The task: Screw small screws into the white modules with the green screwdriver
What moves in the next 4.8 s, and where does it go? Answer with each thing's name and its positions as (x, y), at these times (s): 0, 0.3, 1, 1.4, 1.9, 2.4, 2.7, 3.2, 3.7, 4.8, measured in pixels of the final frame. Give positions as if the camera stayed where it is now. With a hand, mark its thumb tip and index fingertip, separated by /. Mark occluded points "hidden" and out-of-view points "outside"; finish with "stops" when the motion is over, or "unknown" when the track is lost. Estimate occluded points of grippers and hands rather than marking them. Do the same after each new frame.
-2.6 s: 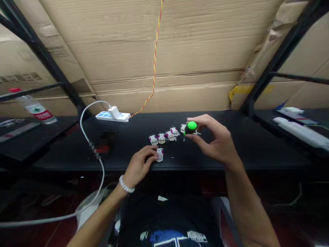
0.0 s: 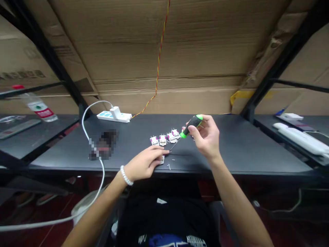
green and black screwdriver: (190, 128) (191, 128) (189, 130) (189, 130) (187, 133) (189, 134) (191, 134) (184, 134) (179, 137) (159, 135)
left hand: (160, 160)/(171, 157) (160, 160)/(171, 156) (159, 161)/(160, 166) (159, 161)/(160, 165) stops
right hand: (189, 127)/(196, 120) (190, 126)/(197, 121) (189, 130)/(193, 122) (190, 131)/(194, 122) (188, 135)/(191, 125) (192, 136)/(194, 125) (192, 136)/(196, 125) (184, 137)/(193, 121) (177, 141)/(185, 125) (160, 137)/(156, 120)

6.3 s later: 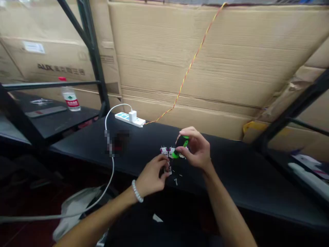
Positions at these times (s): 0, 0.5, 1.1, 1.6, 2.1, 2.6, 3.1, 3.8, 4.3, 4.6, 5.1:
left hand: (167, 174)/(168, 174) (165, 175)/(170, 174) (166, 174)/(170, 173) (168, 175)/(168, 174) (168, 176)/(168, 175) (167, 176)/(168, 175) (169, 176)/(170, 173) (134, 134)/(129, 129) (149, 149)/(149, 144) (151, 148)/(152, 146) (169, 173)/(171, 170)
right hand: (176, 149)/(179, 135) (175, 150)/(176, 134) (176, 147)/(175, 133) (175, 147)/(176, 135) (177, 146)/(174, 133) (177, 149)/(176, 135) (181, 148)/(177, 133) (182, 149)/(178, 136) stops

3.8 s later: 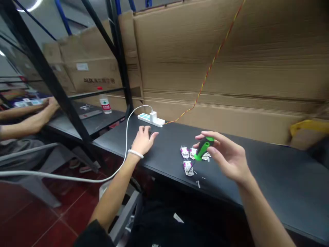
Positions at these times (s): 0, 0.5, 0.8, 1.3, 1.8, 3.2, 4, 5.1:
white and purple module: (188, 168) (188, 168) (188, 168) (192, 169) (193, 169) stops
left hand: (156, 133)/(151, 128) (170, 147)/(170, 142) (172, 147)/(173, 145) (191, 174)/(193, 171) (188, 173)/(193, 175) (189, 170)/(191, 173) (187, 171)/(190, 172) (186, 172)/(191, 173)
right hand: (207, 149)/(203, 135) (208, 149)/(204, 135) (210, 150)/(205, 135) (207, 150)/(205, 134) (200, 149)/(200, 134) (195, 148)/(199, 132) (192, 148)/(196, 133) (200, 146)/(196, 131)

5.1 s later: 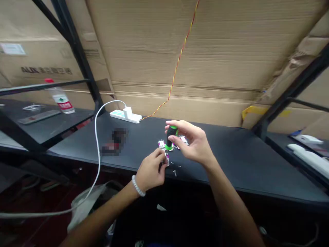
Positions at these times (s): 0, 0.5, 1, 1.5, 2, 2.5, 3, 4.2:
green and black screwdriver: (171, 139) (170, 139) (170, 138) (170, 138) (174, 136) (212, 136) (218, 136) (216, 138)
left hand: (163, 165)/(167, 165) (163, 164)/(167, 165) (164, 165)/(167, 165) (164, 165)/(167, 165) (162, 167)/(167, 162) (161, 167)/(167, 163) (171, 160)/(172, 167) (162, 155)/(165, 160)
right hand: (169, 138)/(165, 124) (165, 140)/(163, 127) (159, 139)/(165, 127) (158, 135)/(167, 128) (174, 134)/(173, 120) (215, 133)/(220, 120) (221, 133)/(228, 121) (218, 135)/(223, 122)

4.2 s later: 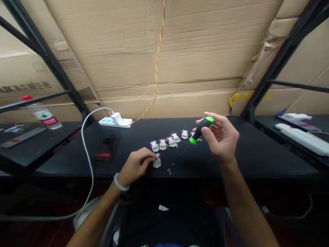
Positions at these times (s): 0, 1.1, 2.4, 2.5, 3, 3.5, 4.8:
green and black screwdriver: (199, 132) (189, 136) (174, 143) (173, 142) (163, 142) (155, 139) (157, 144)
left hand: (154, 157)/(157, 161) (157, 163)/(160, 167) (158, 167)/(160, 168) stops
right hand: (200, 129)/(205, 115) (188, 135)/(191, 121) (174, 144)/(177, 127) (173, 144)/(176, 127) (158, 142)/(162, 127) (144, 140)/(147, 125) (151, 150)/(149, 133)

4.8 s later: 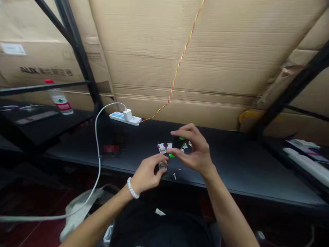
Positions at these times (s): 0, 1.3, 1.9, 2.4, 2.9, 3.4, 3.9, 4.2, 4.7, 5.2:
green and black screwdriver: (176, 146) (170, 141) (173, 142) stops
left hand: (164, 170)/(167, 169) (164, 169)/(166, 168) (163, 171)/(168, 167) (163, 171)/(167, 167) (155, 179)/(171, 165) (158, 175)/(170, 164) (159, 172)/(169, 163) stops
right hand: (169, 150)/(170, 134) (169, 143)/(163, 123) (164, 143)/(166, 128) (168, 143)/(168, 130) (167, 146)/(167, 132) (173, 142)/(168, 126) (174, 141)/(168, 129) (175, 142)/(168, 127) (172, 138)/(168, 130) (166, 143)/(169, 132)

